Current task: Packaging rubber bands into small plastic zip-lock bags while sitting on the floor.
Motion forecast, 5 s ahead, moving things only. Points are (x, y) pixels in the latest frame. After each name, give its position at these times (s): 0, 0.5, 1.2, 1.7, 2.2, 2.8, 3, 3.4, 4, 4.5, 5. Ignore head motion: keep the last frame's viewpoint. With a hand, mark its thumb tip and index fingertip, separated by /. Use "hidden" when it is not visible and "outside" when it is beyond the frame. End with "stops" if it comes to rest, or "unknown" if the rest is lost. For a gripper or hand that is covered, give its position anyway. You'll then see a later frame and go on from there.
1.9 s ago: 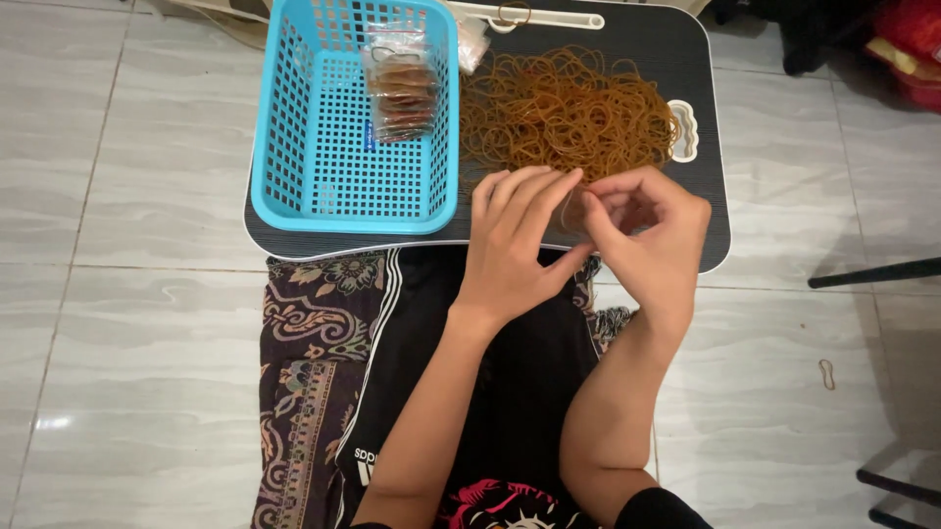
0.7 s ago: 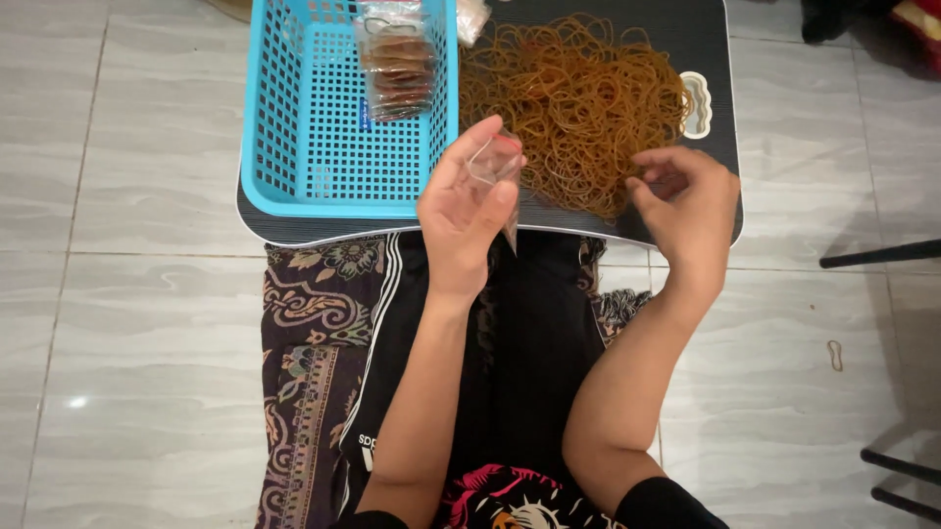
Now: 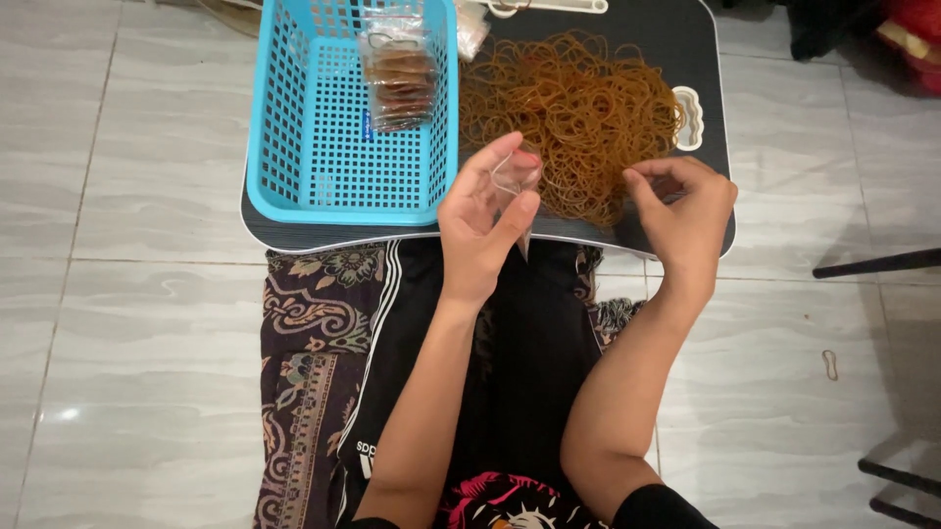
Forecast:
small zip-lock bag with rubber bands: (516, 188) (552, 197) (584, 223) (579, 221) (635, 219) (644, 245) (630, 190) (627, 177) (630, 194) (601, 208) (599, 199)
brown rubber band: (622, 179) (656, 173) (619, 214) hidden hidden hidden hidden hidden hidden hidden hidden
left hand: (540, 194)/(517, 136) (591, 217)/(557, 148) (621, 257)/(588, 180) (620, 258)/(588, 177) (601, 256)/(570, 157) (559, 220)/(551, 153) (545, 209)/(543, 152) (523, 198)/(534, 149) (529, 200)/(521, 133) (582, 219)/(555, 157) (575, 215)/(541, 173)
right hand: (627, 173)/(633, 168) (666, 153)/(670, 165) (641, 225)/(655, 241) (655, 188)/(646, 187) (647, 204)/(649, 208) (667, 211)/(683, 224) (671, 195)/(672, 198) (656, 168)/(666, 170) (653, 185)/(668, 179) (639, 188)/(654, 180) (644, 181)/(652, 184)

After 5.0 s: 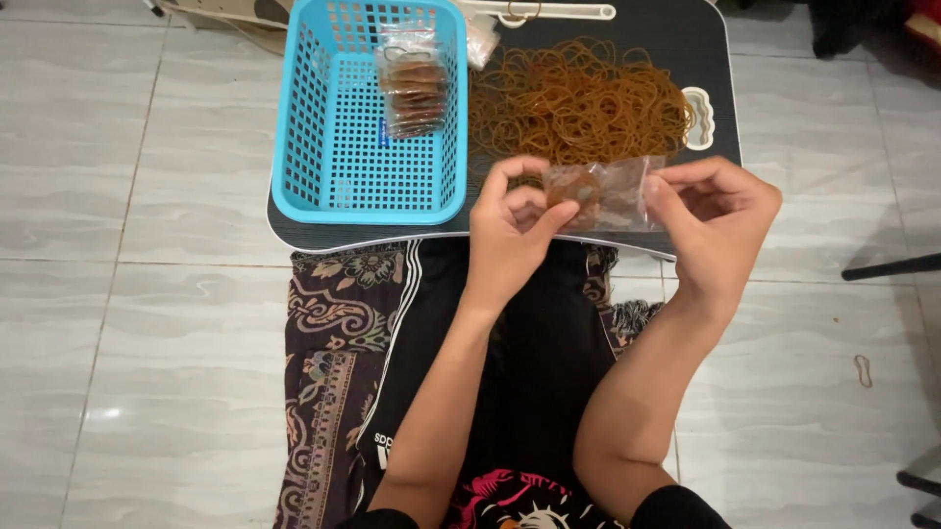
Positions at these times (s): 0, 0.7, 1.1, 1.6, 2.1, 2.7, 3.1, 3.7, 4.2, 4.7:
small zip-lock bag with rubber bands: (603, 195) (594, 209) (593, 208) (566, 198) (563, 206) (554, 192) (555, 193) (567, 193) (571, 196) (595, 180)
brown rubber band: hidden hidden hidden (549, 105) (602, 84) (591, 183) (583, 197) (581, 197) (572, 184) hidden
left hand: (579, 212)/(546, 172) (632, 242)/(602, 168) (616, 232)/(593, 174) (585, 214)/(580, 175) (582, 216)/(572, 174) (583, 204)/(538, 154) (581, 204)/(542, 155) (593, 208)/(559, 159) (599, 211)/(566, 161) (555, 207)/(526, 152)
right hand: (648, 177)/(655, 180) (612, 190)/(622, 188) (626, 163)/(639, 166) (551, 101)/(560, 102) (604, 70)/(597, 78) (604, 169)/(605, 174) (589, 191)/(591, 193) (603, 195)/(606, 209) (578, 180)/(581, 176) (736, 160)/(749, 161)

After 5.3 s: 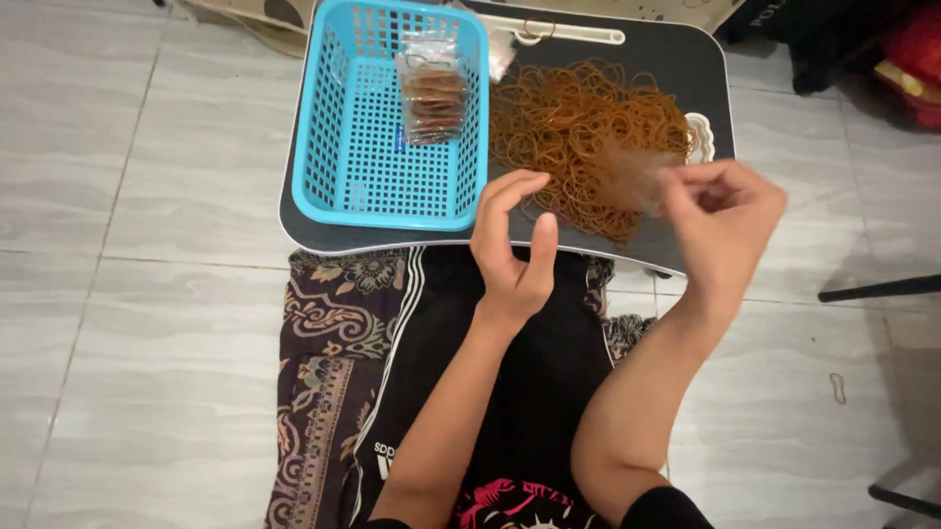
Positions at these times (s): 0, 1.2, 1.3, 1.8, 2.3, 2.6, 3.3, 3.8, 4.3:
small zip-lock bag with rubber bands: (635, 181) (634, 198) (636, 197) (590, 218) (589, 228) (587, 228) (575, 225) (565, 208) (567, 212)
left hand: (549, 212)/(545, 177) (616, 228)/(600, 216) (615, 220)/(593, 200) (580, 198)/(577, 195) (589, 199)/(591, 202) (577, 196)/(582, 206) (533, 193)/(537, 194) (566, 201)/(567, 218) (567, 203)/(571, 222)
right hand: (667, 167)/(679, 169) (653, 165)/(669, 137) (644, 170)/(675, 130) (595, 195)/(617, 147) (577, 209)/(583, 204) (578, 207)/(587, 212) (631, 192)/(619, 180) (594, 189)/(567, 205) (597, 195)/(571, 210)

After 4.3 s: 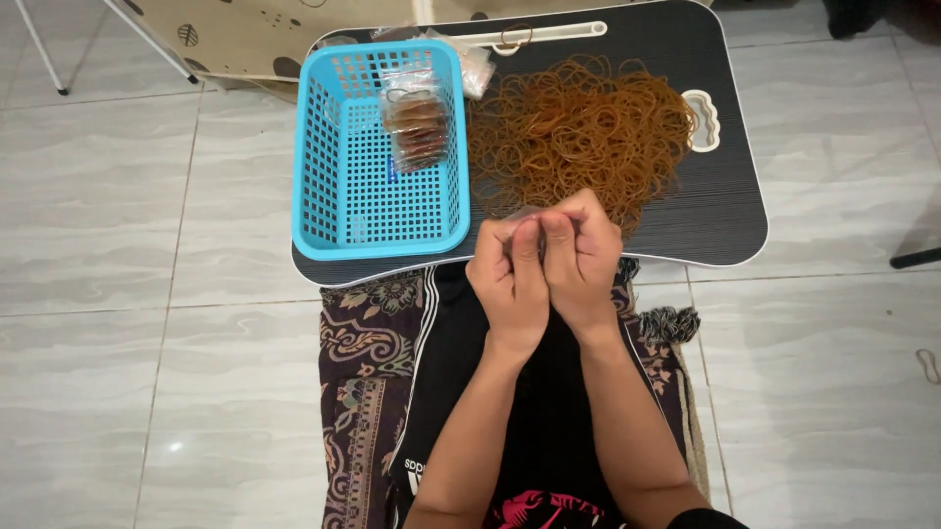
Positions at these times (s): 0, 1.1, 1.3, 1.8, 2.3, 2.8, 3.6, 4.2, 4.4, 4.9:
small zip-lock bag with rubber bands: (529, 225) (516, 210) (497, 205) (395, 128) (413, 91) (408, 92) (419, 83) (409, 101) stops
left hand: (523, 218)/(534, 234) (488, 195)/(504, 203) (458, 173)/(478, 178) (366, 98)/(367, 101) (417, 83)/(409, 47) (436, 154)/(430, 100) (430, 116)/(427, 106) (474, 86)/(467, 88) (472, 83)/(473, 95) (477, 87)/(485, 89)
right hand: (555, 204)/(538, 220) (519, 211)/(517, 216) (498, 216)/(500, 210) (539, 186)/(536, 195) (559, 184)/(555, 196) (545, 189)/(543, 202) (532, 189)/(529, 203) stops

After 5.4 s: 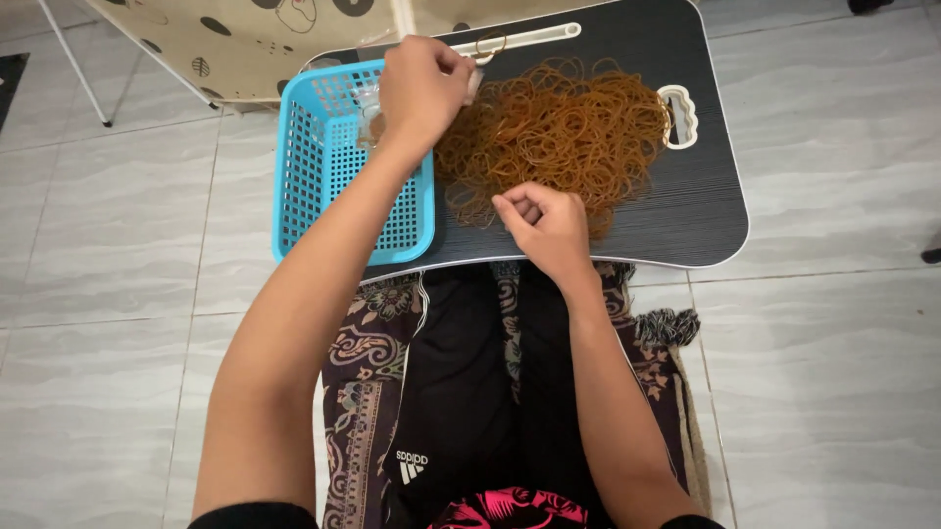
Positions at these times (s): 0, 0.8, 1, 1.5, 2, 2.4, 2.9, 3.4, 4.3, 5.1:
empty clear zip-lock bag: (469, 81) (511, 127) (522, 173) (474, 240) (482, 234) (491, 252) (476, 222) (504, 182) (501, 245) (489, 248)
left hand: (467, 63)/(469, 78) (457, 88)/(466, 92) (458, 167)/(464, 165) (436, 225)/(413, 210) (491, 232)/(488, 230) (488, 237)/(470, 252) (485, 227)/(466, 251) (504, 226)/(493, 213) (447, 218)/(469, 206) (447, 231)/(452, 220)
right hand: (496, 201)/(497, 214) (558, 172)/(519, 188) (554, 189)/(542, 186) (478, 239)/(483, 227) (496, 227)/(497, 217) (507, 230)/(505, 218) (485, 231)/(485, 232) (495, 217)/(499, 222) (520, 237)/(526, 224) (527, 233)/(529, 221)

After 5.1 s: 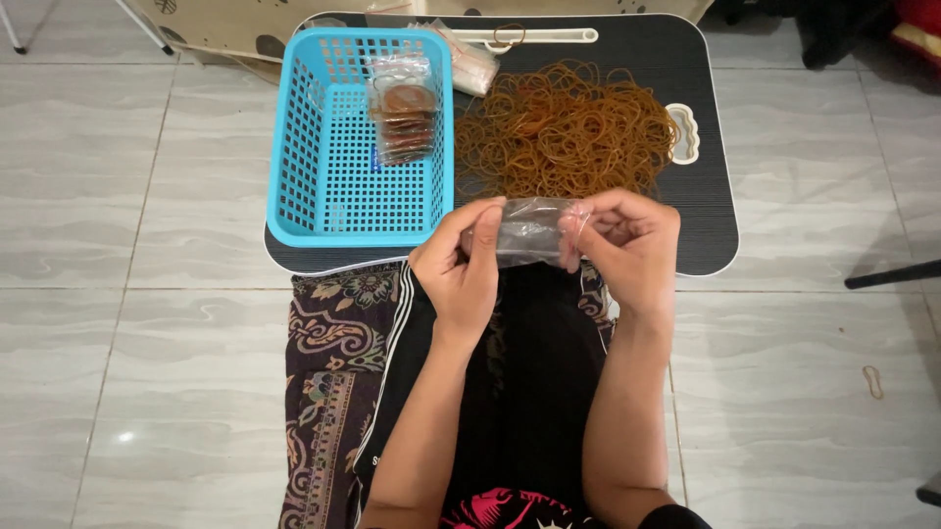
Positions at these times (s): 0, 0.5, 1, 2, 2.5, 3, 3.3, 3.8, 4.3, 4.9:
empty clear zip-lock bag: (529, 232) (524, 242) (500, 235) (522, 235) (527, 229) (565, 240) (558, 236) (542, 221) (471, 211) (451, 225)
brown rubber band: hidden hidden hidden hidden hidden hidden hidden hidden (593, 120) (614, 97)
left hand: (493, 210)/(500, 198) (497, 208)/(497, 200) (477, 207)/(479, 197) (480, 196)/(487, 191) (488, 204)/(485, 186) (580, 264)/(558, 186) (575, 260)/(560, 196) (568, 250)/(542, 185) (471, 212)/(464, 162) (404, 208)/(441, 161)
right hand: (563, 221)/(569, 209) (555, 248)/(565, 240) (523, 263)/(519, 245) (558, 231)/(563, 215) (567, 216)/(575, 202) (556, 220)/(559, 213) (557, 216)/(561, 210) (605, 170)/(610, 171) (591, 128)/(594, 119) (618, 89)/(617, 84)

